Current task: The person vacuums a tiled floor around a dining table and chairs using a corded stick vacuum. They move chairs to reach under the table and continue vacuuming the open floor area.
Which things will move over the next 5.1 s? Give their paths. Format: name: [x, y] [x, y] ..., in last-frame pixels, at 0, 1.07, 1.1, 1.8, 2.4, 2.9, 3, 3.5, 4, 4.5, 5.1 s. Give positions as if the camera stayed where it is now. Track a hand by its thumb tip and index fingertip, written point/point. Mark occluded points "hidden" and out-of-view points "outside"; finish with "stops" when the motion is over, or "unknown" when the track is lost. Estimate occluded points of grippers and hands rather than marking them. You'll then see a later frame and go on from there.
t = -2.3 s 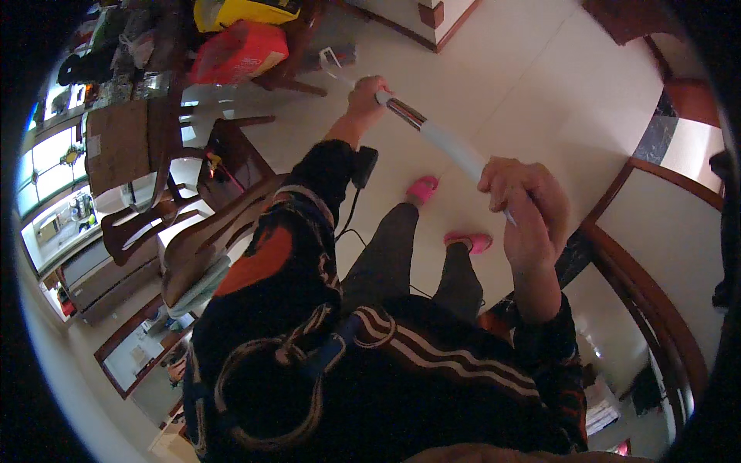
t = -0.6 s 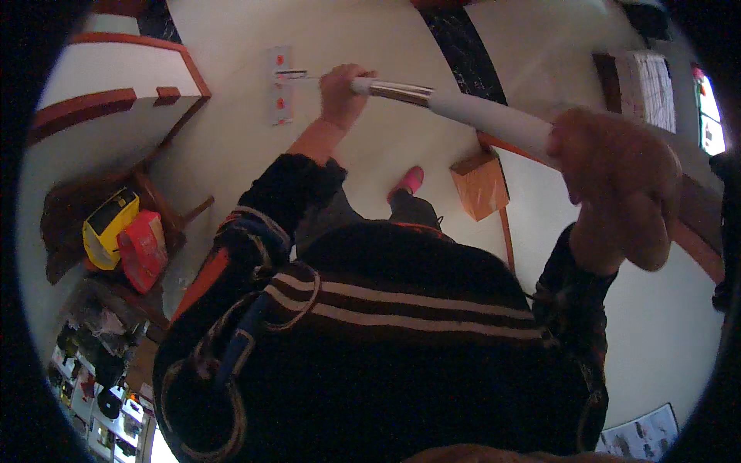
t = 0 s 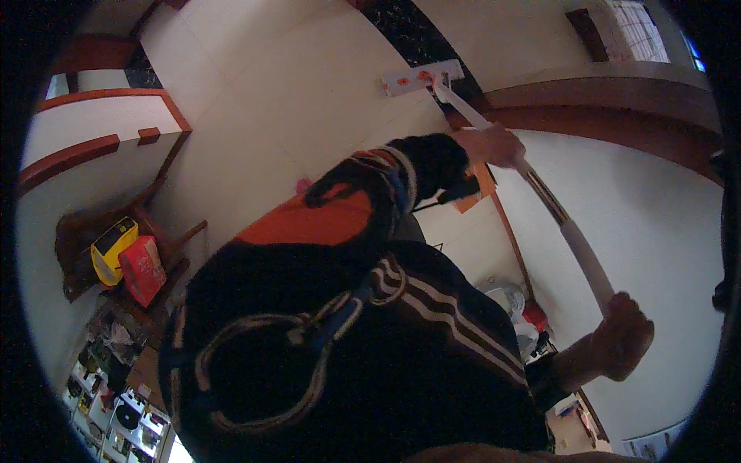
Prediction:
white flat mop: [505, 150] [391, 272] [391, 274] [400, 239] [340, 316] [398, 277] [395, 282] [317, 295] [256, 313] [262, 313] [223, 308]
left hand: [511, 166]/[508, 159] [412, 241]/[409, 230] [409, 238]/[404, 230] [409, 209]/[408, 200] [371, 259]/[367, 247] [412, 268]/[411, 263] [406, 274]/[402, 271] [329, 280]/[326, 278] [269, 286]/[267, 284] [281, 282]/[271, 278] [230, 274]/[239, 271]
right hand: [621, 321]/[623, 327] [636, 293]/[622, 314] [644, 298]/[627, 318] [675, 225]/[669, 245] [621, 458]/[616, 448] [589, 308]/[600, 281] [567, 310]/[577, 287] [442, 321]/[442, 301] [353, 345]/[333, 317] [350, 360]/[300, 334] [261, 286]/[243, 269]

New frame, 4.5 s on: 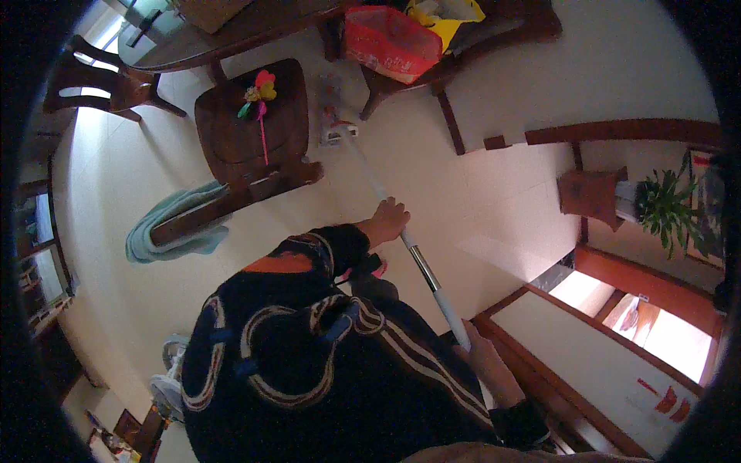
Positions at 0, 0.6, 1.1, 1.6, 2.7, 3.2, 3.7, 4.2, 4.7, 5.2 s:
white flat mop: [396, 220] [398, 165] [369, 90] [333, 47] [364, 54] [365, 43] [351, 31] [374, 36] [409, 88] [433, 144]
left hand: [395, 229]/[400, 220] [419, 187]/[412, 191] [390, 111]/[386, 116] [358, 77]/[354, 80] [404, 66]/[403, 65] [380, 54]/[376, 51] [378, 47]/[378, 43] [402, 50]/[394, 49] [432, 107]/[427, 105] [442, 169]/[440, 166]
right hand: [456, 349]/[464, 319] [456, 268]/[455, 244] [419, 170]/[419, 151] [371, 106]/[371, 80] [466, 80]/[446, 68] [479, 65]/[450, 46] [478, 51]/[439, 31] [503, 59]/[469, 41] [532, 153]/[501, 121] [529, 238]/[514, 203]

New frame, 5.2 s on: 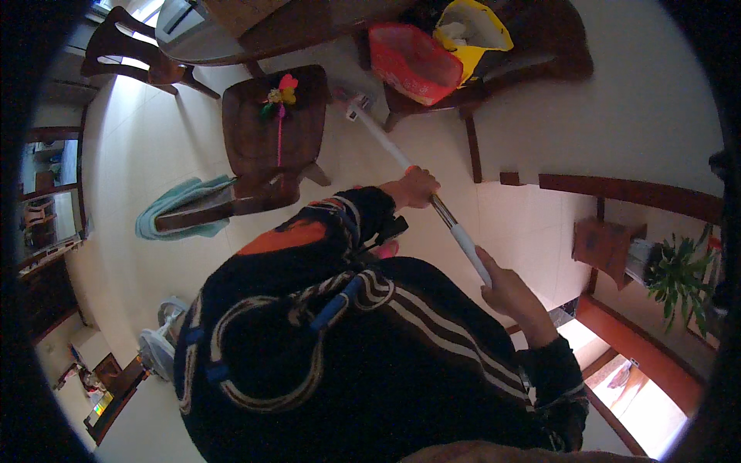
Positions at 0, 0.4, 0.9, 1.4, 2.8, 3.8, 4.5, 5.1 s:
white flat mop: [415, 174] [427, 228] [453, 265] [390, 215] [506, 279] [454, 245] [451, 237] [470, 255]
dark wooden dining chair: [269, 171] [269, 171] [269, 171] [269, 171] [269, 171] [257, 171] [273, 109] [276, 87]
left hand: [427, 198]/[426, 194] [430, 249]/[430, 246] [461, 284]/[457, 278] [391, 231]/[392, 228] [520, 297]/[520, 280] [146, 212]/[155, 212] [166, 121]/[168, 128] [178, 67]/[180, 71]
right hand: [487, 291]/[481, 250] [478, 339]/[483, 304] [524, 373]/[525, 340] [444, 311]/[446, 278] [601, 373]/[602, 349] [634, 317]/[654, 308] [638, 310]/[659, 283] [631, 363]/[639, 341]

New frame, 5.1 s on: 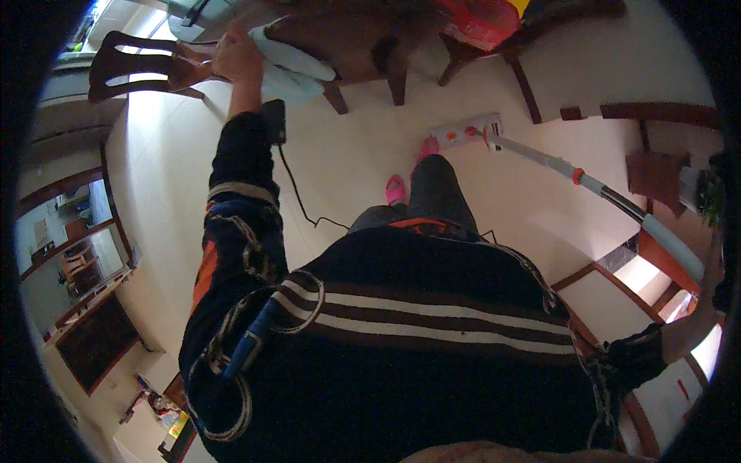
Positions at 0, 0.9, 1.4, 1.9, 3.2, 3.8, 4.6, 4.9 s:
white flat mop: [578, 176] [551, 221] [474, 254] [359, 232] [264, 220] [263, 181] [226, 180] [203, 165]
left hand: [241, 24]/[238, 33] [542, 223]/[538, 212] [471, 261]/[469, 247] [367, 237]/[370, 231] [285, 227]/[289, 224] [272, 186]/[275, 186] [263, 190]/[267, 182] [254, 170]/[256, 163]
right hand: [717, 252]/[719, 231] [625, 365]/[622, 371] [603, 392]/[588, 388] [469, 359]/[454, 366] [275, 375]/[269, 381] [270, 319]/[274, 324] [198, 308]/[199, 315] [151, 305]/[155, 304]

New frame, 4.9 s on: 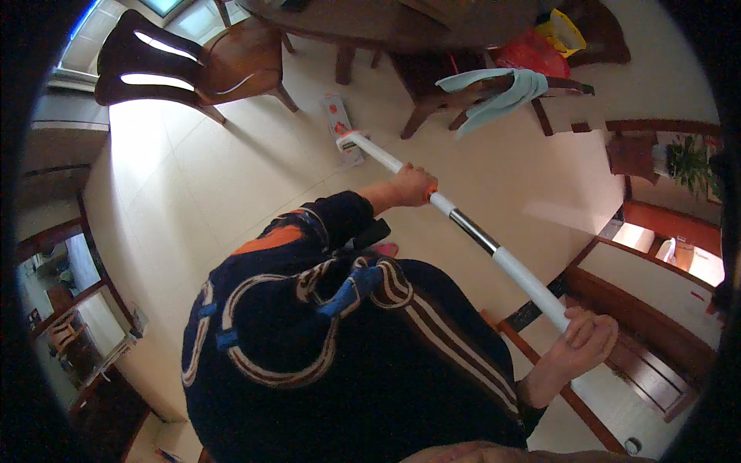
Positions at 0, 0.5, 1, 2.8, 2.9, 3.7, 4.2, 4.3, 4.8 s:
white flat mop: [430, 193] [399, 129] [419, 167] [484, 225] [487, 224] [501, 174] [482, 102] [468, 67] [498, 24]
left hand: [427, 199]/[428, 192] [400, 139]/[402, 133] [416, 177]/[420, 167] [488, 246]/[486, 235] [489, 246]/[487, 235] [307, 40]/[323, 53] [294, 44]/[315, 51] [282, 38]/[302, 45] [250, 15]/[268, 22]
right hand: [602, 321]/[589, 326] [531, 232]/[524, 234] [505, 273]/[509, 258] [637, 311]/[637, 316] [641, 310]/[641, 317] [695, 208]/[678, 222] [668, 105]/[659, 120] [635, 61]/[630, 71] [607, 12]/[601, 23]

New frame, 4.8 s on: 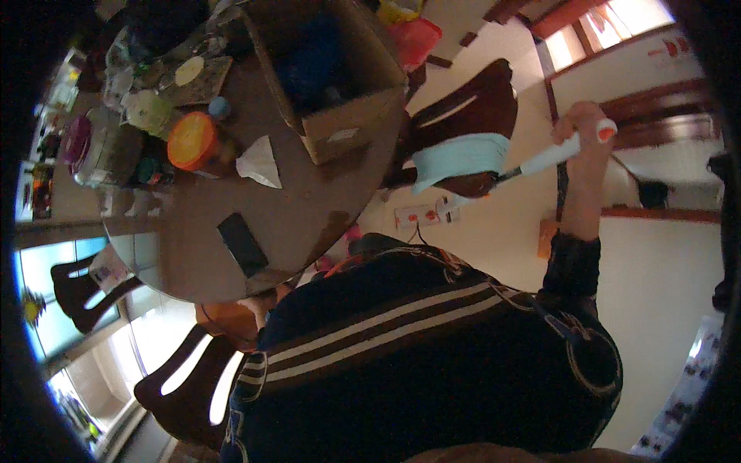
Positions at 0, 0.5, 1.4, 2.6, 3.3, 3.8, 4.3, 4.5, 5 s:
white flat mop: [491, 185] [474, 203] [485, 185] [494, 168] stops
round wooden dining table: [237, 150] [237, 150] [237, 150] [237, 150] [238, 167] [240, 166] [231, 166] [226, 171] [230, 157]
left hand: [225, 293]/[239, 277] [200, 308]/[210, 293] [231, 284]/[239, 278] [253, 284]/[243, 270] [236, 304]/[249, 278] [239, 294]/[248, 276] [219, 301]/[231, 286] [210, 301]/[223, 287] [210, 289]/[226, 277]
right hand: [580, 109]/[570, 114] [527, 151]/[533, 148] [508, 155]/[517, 155] [455, 187]/[445, 195] [392, 136]/[384, 147] [388, 137]/[380, 149] [385, 152]/[375, 164] [391, 157]/[380, 167] [472, 204]/[474, 224]

